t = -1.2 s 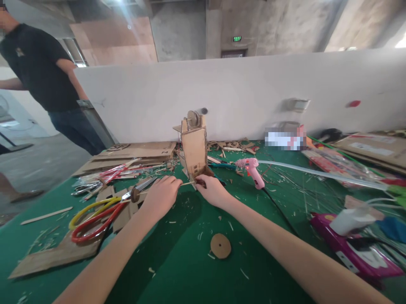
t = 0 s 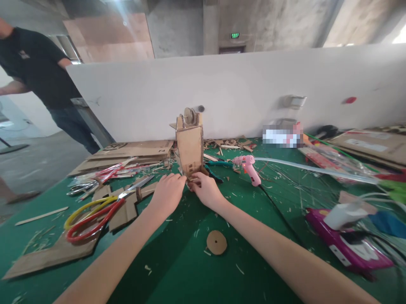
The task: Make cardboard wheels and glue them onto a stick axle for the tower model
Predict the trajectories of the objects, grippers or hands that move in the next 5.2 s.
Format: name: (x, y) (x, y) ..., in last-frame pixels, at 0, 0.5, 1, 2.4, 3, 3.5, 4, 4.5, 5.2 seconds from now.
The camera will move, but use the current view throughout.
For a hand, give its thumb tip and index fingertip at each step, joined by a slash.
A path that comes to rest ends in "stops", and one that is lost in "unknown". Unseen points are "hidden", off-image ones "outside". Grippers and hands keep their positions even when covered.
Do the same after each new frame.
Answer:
round cardboard wheel: (216, 242) (216, 242) (214, 194) (199, 177) stops
wooden stick axle with cardboard wheel: (167, 187) (167, 190) (167, 189) (166, 193) (165, 192) (164, 194) (165, 193) (165, 194) (169, 202)
left hand: (180, 184)/(184, 185) (182, 184)/(182, 188) (183, 184)/(183, 187) (185, 184)/(184, 188) (185, 184)/(185, 189) (185, 184)/(184, 188) (184, 183)/(185, 187) (183, 184)/(184, 188) (186, 192)/(182, 200)
right hand: (191, 185)/(189, 178) (196, 206)/(199, 192) (209, 203)/(210, 200) (202, 178)/(197, 175) (200, 180)/(196, 176) (200, 180)/(196, 175) (199, 181)/(194, 177) (198, 182)/(194, 176) (204, 179)/(197, 176)

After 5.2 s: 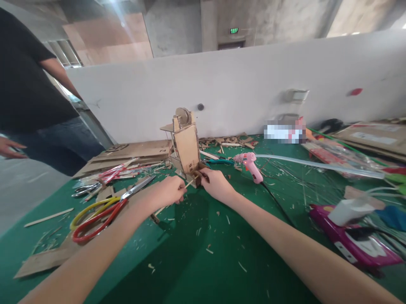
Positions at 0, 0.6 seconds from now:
right hand: (204, 178)/(198, 175) (195, 183)/(194, 179)

